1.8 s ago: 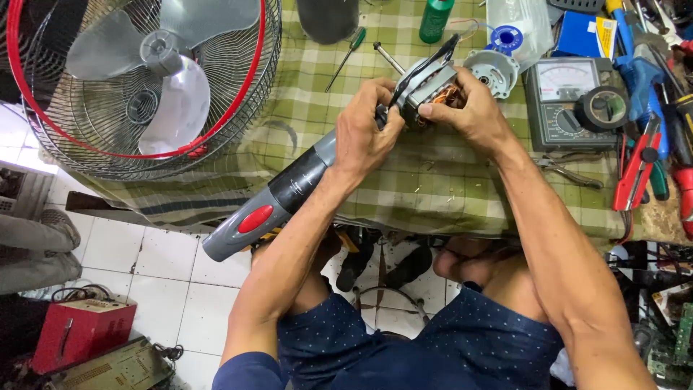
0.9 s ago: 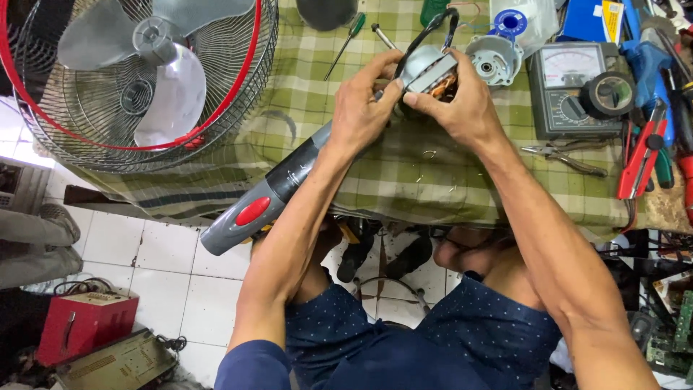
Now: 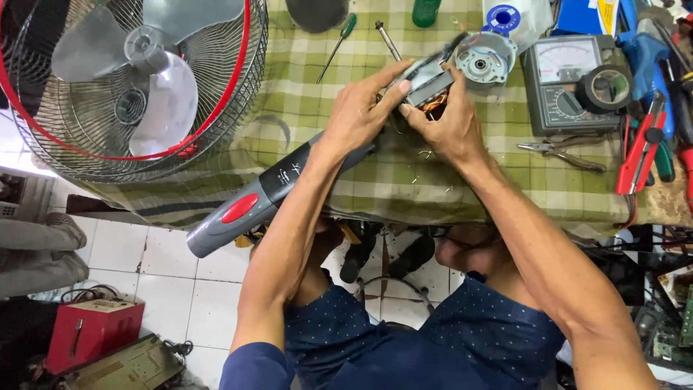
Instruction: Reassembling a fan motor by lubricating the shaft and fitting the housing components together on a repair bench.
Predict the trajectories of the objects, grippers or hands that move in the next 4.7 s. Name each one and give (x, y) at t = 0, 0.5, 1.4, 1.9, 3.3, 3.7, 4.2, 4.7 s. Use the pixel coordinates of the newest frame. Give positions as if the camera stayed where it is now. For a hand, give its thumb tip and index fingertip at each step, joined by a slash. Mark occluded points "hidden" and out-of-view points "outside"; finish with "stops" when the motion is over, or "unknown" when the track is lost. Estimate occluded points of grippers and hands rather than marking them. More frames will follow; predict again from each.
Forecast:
fan motor with copper windings and shaft: (426, 86) (429, 88) (437, 105) (438, 105) (434, 97) (426, 94) (426, 96) (431, 113)
gray fan neck column with red oval: (269, 193) (269, 193) (269, 193) (269, 193) (269, 193) (269, 193) (269, 193) (268, 176)
left hand: (405, 87)/(411, 62) (416, 75)/(423, 66) (431, 101)/(436, 78) (423, 100)/(436, 79) (431, 111)/(425, 77) (417, 93)/(414, 70) (415, 101)/(419, 77) (431, 127)/(425, 83)
right hand: (405, 108)/(441, 67) (406, 107)/(447, 67) (398, 130)/(458, 91) (405, 132)/(460, 90) (428, 112)/(460, 80) (462, 87)/(446, 73) (457, 90)/(441, 69) (498, 7)/(490, 19)

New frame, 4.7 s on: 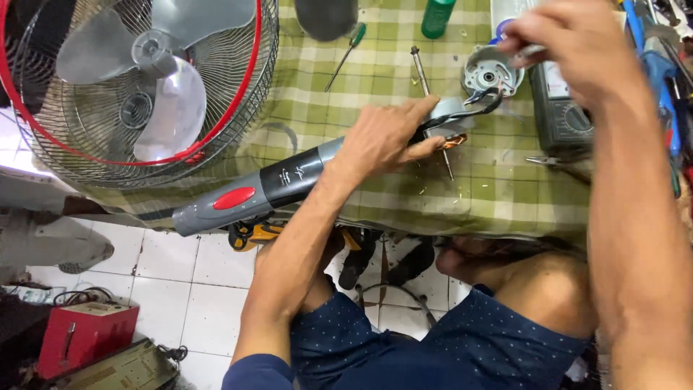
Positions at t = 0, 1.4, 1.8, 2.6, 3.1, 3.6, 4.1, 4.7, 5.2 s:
fan motor with copper windings and shaft: (442, 126) (440, 122) (436, 116) (429, 106) stops
left hand: (442, 140)/(436, 96) (439, 138)/(432, 97) (430, 126)/(428, 95) (425, 109)/(386, 35) (423, 105)/(402, 49) (420, 103)/(402, 46) (420, 104)/(407, 51) (421, 106)/(418, 55) (420, 106)/(409, 51)
right hand: (513, 24)/(504, 36) (411, 69)/(412, 81) (540, 35)/(534, 58) (473, 108)/(460, 76) (463, 115)/(462, 77) (458, 112)/(462, 76) (461, 109)/(462, 77) (463, 115)/(466, 79) (462, 115)/(465, 79)

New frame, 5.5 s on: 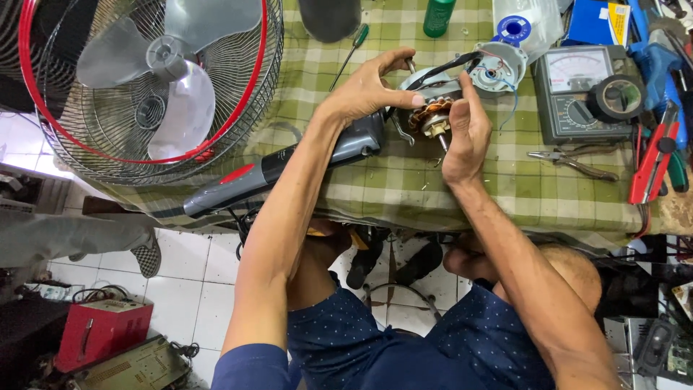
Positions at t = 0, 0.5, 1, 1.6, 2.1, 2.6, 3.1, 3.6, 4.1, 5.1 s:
left hand: (421, 101)/(414, 50) (422, 97)/(409, 49) (422, 94)/(406, 45) (425, 97)/(404, 41) (427, 100)/(412, 33) (419, 93)/(401, 37) (421, 96)/(410, 40) (423, 99)/(407, 44) stops
right hand: (460, 104)/(465, 72) (478, 103)/(480, 77) (443, 145)/(458, 172) (446, 142)/(462, 170) (444, 141)/(453, 174) (444, 136)/(460, 153) (437, 124)/(438, 151) (437, 116)/(447, 143) (424, 126)/(452, 129) (435, 112)/(436, 135)

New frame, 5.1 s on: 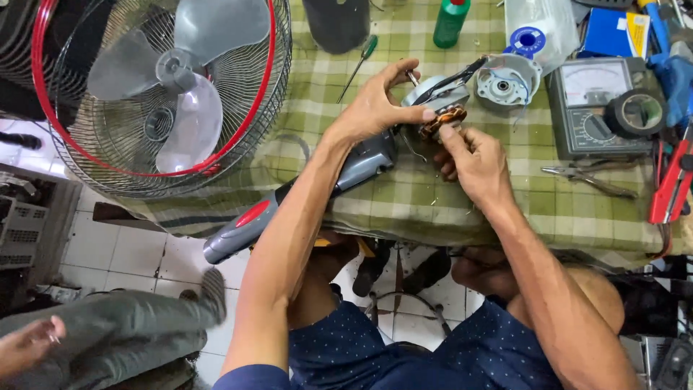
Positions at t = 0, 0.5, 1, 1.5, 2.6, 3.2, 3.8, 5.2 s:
left hand: (429, 114)/(416, 60) (430, 116)/(418, 66) (432, 115)/(422, 72) (429, 113)/(413, 62) (429, 106)/(422, 67) (438, 105)/(425, 72) (435, 113)/(426, 64) (431, 106)/(420, 68)
right hand: (443, 129)/(444, 151) (438, 140)/(461, 143) (438, 135)/(460, 137) (456, 147)/(451, 173) (456, 141)/(466, 166) (463, 137)/(465, 164) (457, 136)/(454, 164) (450, 144)/(469, 150)

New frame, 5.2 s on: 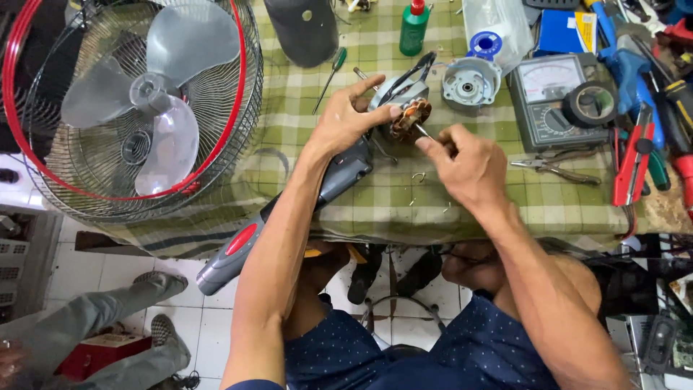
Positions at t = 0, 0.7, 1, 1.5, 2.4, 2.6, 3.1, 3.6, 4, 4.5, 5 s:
blue-handled paintbrush: (630, 76) (630, 76) (630, 76) (630, 76) (630, 76) (630, 76) (627, 64) (476, 153) (490, 120) (480, 122) (482, 130)
left hand: (397, 109)/(385, 75) (385, 94)/(393, 91) (388, 97)/(396, 94) (388, 98)/(397, 104) (391, 94)/(373, 110) (396, 96)/(398, 102) (384, 102)/(382, 88) (386, 100)/(381, 85) (386, 100)/(384, 87) (387, 99)/(378, 83) (391, 98)/(393, 90)
right hand: (421, 144)/(440, 149) (433, 86)/(418, 78) (435, 52)/(408, 66) (445, 61)/(427, 59) (621, 97)/(618, 89) (669, 81)/(667, 80) (629, 104)/(636, 46) (463, 151)/(467, 141) (496, 110)/(496, 109) (485, 113)/(485, 112) (495, 120)/(488, 120)

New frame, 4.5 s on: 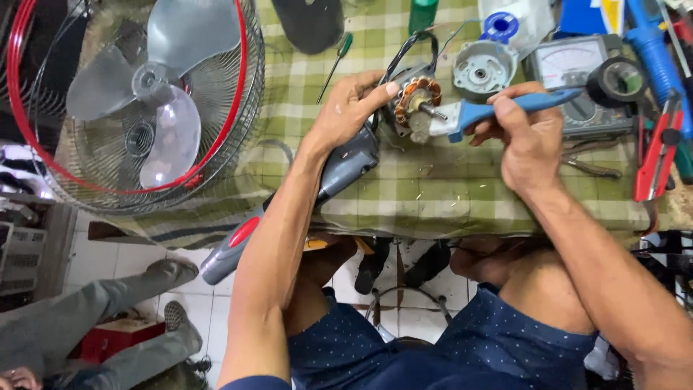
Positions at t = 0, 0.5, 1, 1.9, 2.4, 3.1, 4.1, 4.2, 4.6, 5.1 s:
blue-handled paintbrush: (493, 110) (495, 120) (504, 118) (456, 160) (509, 132) (474, 188) (484, 135) (492, 126) (509, 102) (500, 109)
left hand: (394, 87)/(385, 70) (398, 85)/(400, 77) (401, 82)/(403, 71) (395, 84)/(401, 90) (396, 87)/(403, 96) (396, 87)/(407, 90) (397, 91)/(399, 79) (396, 84)/(402, 83) (396, 85)/(403, 91) (395, 87)/(398, 102)
right hand: (498, 101)/(498, 100) (509, 109)/(501, 108) (517, 105)/(512, 105) (453, 154)/(448, 155) (505, 128)/(508, 124) (477, 208)/(464, 200) (481, 124)/(478, 126) (488, 113)/(487, 116) (506, 94)/(500, 100) (501, 92)/(499, 104)

